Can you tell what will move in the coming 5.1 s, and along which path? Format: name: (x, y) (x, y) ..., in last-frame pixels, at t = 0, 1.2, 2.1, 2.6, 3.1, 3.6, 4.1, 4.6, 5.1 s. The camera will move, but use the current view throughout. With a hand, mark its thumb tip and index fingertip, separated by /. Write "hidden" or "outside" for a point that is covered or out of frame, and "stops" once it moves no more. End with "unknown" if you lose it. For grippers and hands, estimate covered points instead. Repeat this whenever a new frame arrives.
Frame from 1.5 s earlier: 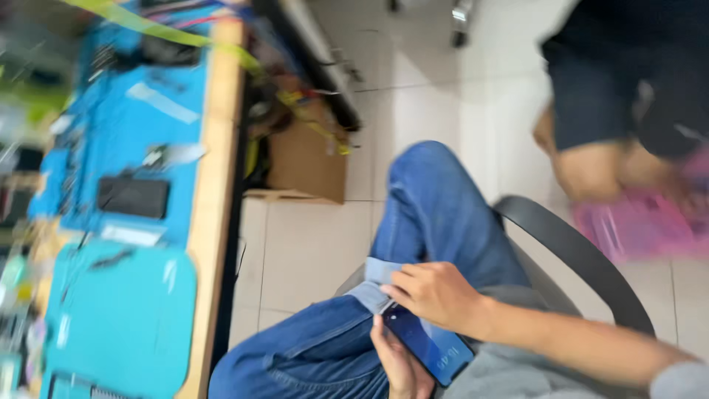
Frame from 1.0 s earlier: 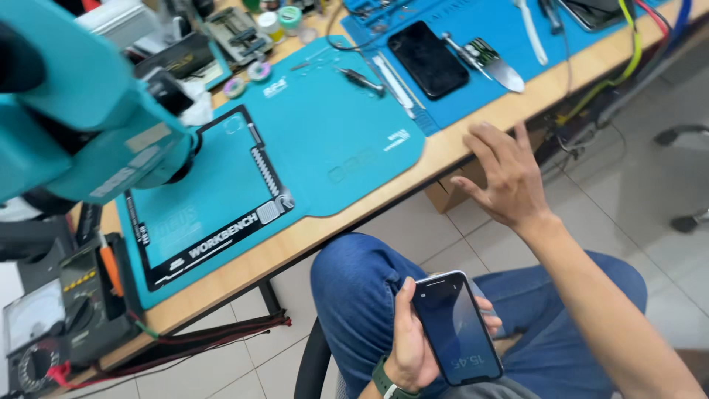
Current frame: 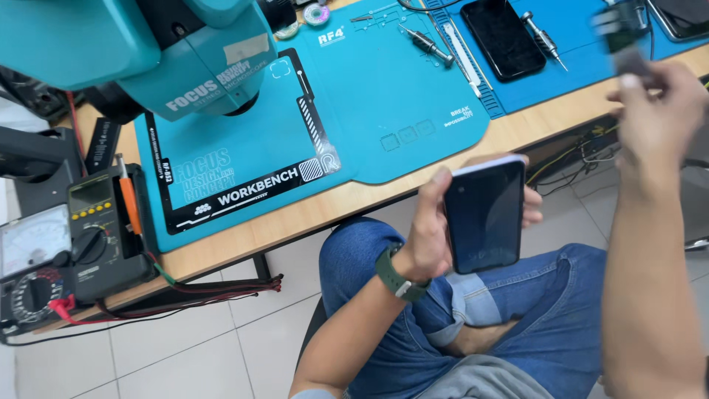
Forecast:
lavender-edged smartphone: (485, 216) (500, 237) (517, 334) outside outside outside outside outside outside
flat metal pry tool with black handle: (623, 47) (613, 290) (600, 350) (593, 390) (593, 367) (590, 358) (586, 361) (615, 394) (615, 394)
left hand: (448, 174)/(527, 170) (483, 222)/(533, 215) (501, 295)/(539, 307) (512, 374)/outside outside/(561, 398) outside/(542, 387) outside outside outside
right hand: (632, 83)/(632, 76) (563, 279)/(546, 238) (570, 323)/(567, 304) (573, 397)/outside outside outside/(559, 397) outside outside outside

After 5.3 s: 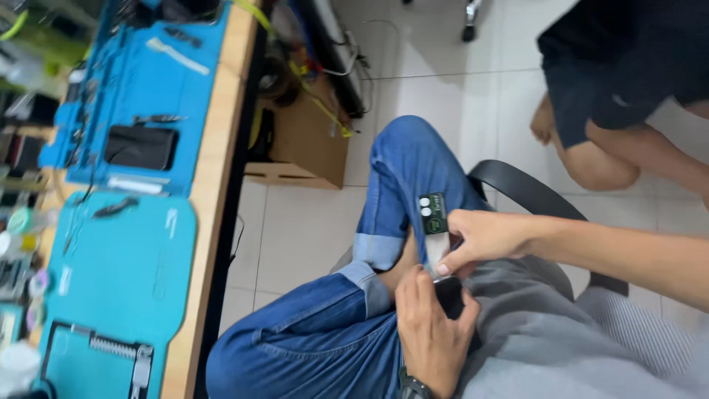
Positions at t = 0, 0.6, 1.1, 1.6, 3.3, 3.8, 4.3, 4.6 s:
lavender-edged smartphone: (448, 296) (451, 293) (434, 278) (410, 275) (406, 264) (364, 247) (395, 257) (368, 264)
flat metal pry tool with black handle: (435, 231) (444, 234) (420, 214) (389, 219) (368, 220) (332, 204) (349, 203) (337, 196)
left hand: (465, 299)/(431, 278) (468, 296)/(442, 296) (450, 283)/(422, 267) (416, 262)/(407, 259) (418, 267)/(399, 267) (370, 242)/(361, 259) (369, 258)/(389, 249) (336, 256)/(374, 233)
right hand: (440, 280)/(441, 277) (447, 275)/(452, 280) (433, 259)/(433, 258) (399, 263)/(402, 259) (376, 261)/(376, 260) (344, 245)/(350, 234) (354, 246)/(362, 246) (347, 240)/(355, 236)

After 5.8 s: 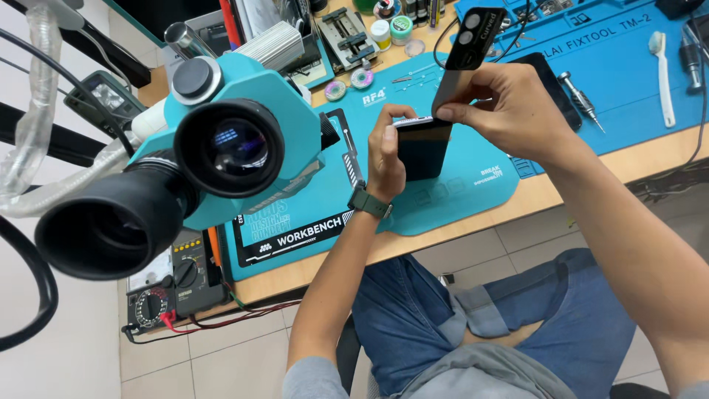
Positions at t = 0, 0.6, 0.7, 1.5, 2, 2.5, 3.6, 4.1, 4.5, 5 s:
lavender-edged smartphone: (422, 146) (426, 140) (429, 140) (435, 139) (433, 136) (436, 144) (410, 148) (406, 148) (389, 145) (382, 145)
flat metal pry tool with black handle: (463, 61) (445, 59) (446, 60) (476, 76) (524, 162) (496, 179) (484, 144) (467, 157) (441, 181) (423, 188)
left hand: (396, 131)/(414, 125) (448, 143)/(424, 122) (448, 144)/(424, 122) (450, 138)/(428, 124) (444, 141)/(430, 118) (429, 138)/(428, 121) (392, 129)/(393, 136) (402, 129)/(391, 132) (390, 127)/(380, 133) (387, 128)/(378, 137)
right hand: (441, 118)/(443, 116) (429, 113)/(430, 116) (431, 115)/(433, 120) (442, 119)/(444, 119) (467, 136)/(482, 145) (452, 144)/(461, 163) (425, 136)/(445, 149) (417, 139)/(430, 152) (410, 150)/(422, 165) (404, 152)/(415, 169)

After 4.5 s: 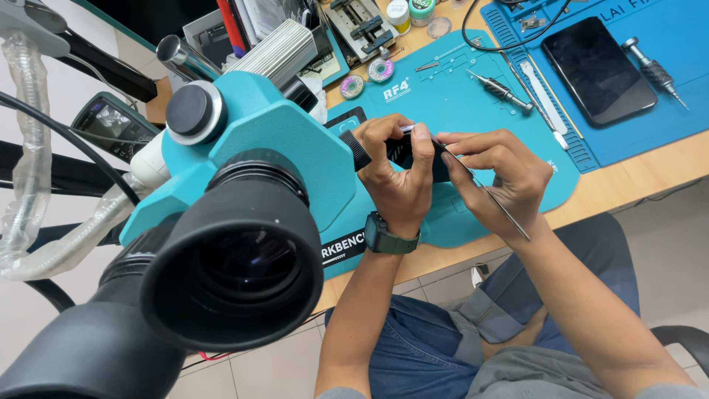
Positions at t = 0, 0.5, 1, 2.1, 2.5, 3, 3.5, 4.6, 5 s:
lavender-edged smartphone: (419, 152) (409, 151) (421, 155) (449, 166) (480, 181) (494, 178) (565, 383) (557, 298) (478, 97)
flat metal pry tool with black handle: (483, 188) (461, 196) (505, 164) (544, 137) (539, 145) stops
left hand: (418, 130)/(406, 138) (415, 131)/(403, 142) (415, 132)/(403, 149) (500, 161)/(440, 156) (527, 170)/(467, 173) (540, 177)/(479, 172) (606, 398)/(536, 365) (535, 291)/(577, 258) (463, 58)/(515, 50)
right hand: (443, 155)/(460, 172) (437, 157)/(451, 177) (442, 155)/(461, 167) (548, 181)/(565, 180) (526, 197)/(531, 173) (494, 209)/(527, 189) outside/(594, 388) (535, 336)/(557, 261) (470, 116)/(484, 44)

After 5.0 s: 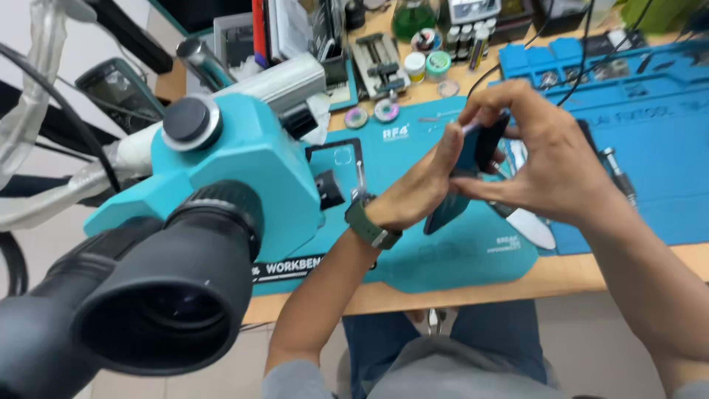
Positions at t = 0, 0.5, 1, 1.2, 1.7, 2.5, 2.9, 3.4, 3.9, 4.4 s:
lavender-edged smartphone: (465, 172) (429, 183) (436, 187) (436, 194) (430, 191) (440, 157) (434, 143) (427, 162) (430, 170) (451, 213)
left hand: (457, 139)/(508, 139) (437, 140)/(458, 123) (447, 155)/(472, 133) (456, 163)/(476, 139) (441, 156)/(464, 128) (434, 149)/(449, 127) (435, 151)/(442, 124) (422, 154)/(423, 122) (422, 175)/(419, 132) (421, 172)/(472, 171)
right hand: (455, 186)/(480, 128) (424, 166)/(439, 148) (437, 169)/(454, 163) (441, 168)/(457, 165) (425, 211)/(442, 168) (426, 222)/(417, 175) (424, 243)/(402, 200) (442, 215)/(449, 158) (456, 228)/(445, 173) (495, 223)/(460, 179)

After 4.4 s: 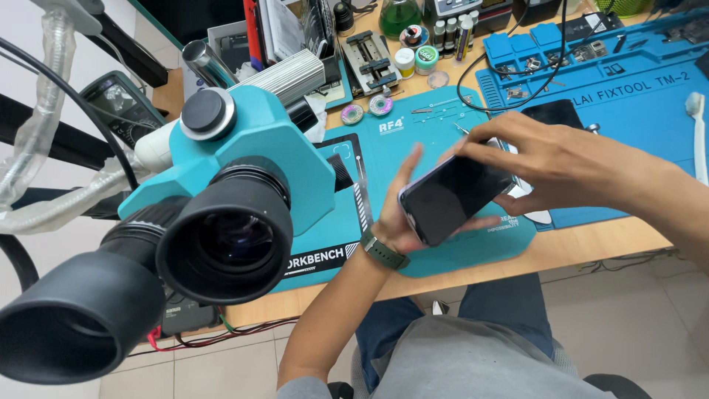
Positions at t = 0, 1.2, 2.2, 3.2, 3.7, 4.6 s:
lavender-edged smartphone: (456, 193) (449, 181) (485, 307) (505, 344) (508, 339) (510, 340)
left hand: (426, 155)/(475, 150) (436, 177)/(425, 131) (473, 334)/(462, 251) (505, 371)/(504, 277) (523, 369)/(521, 278) (524, 365)/(529, 273)
right hand: (500, 201)/(464, 158) (448, 231)/(467, 179) (495, 381)/(500, 293) (510, 302)/(476, 274) (516, 296)/(505, 283) (525, 291)/(516, 263)

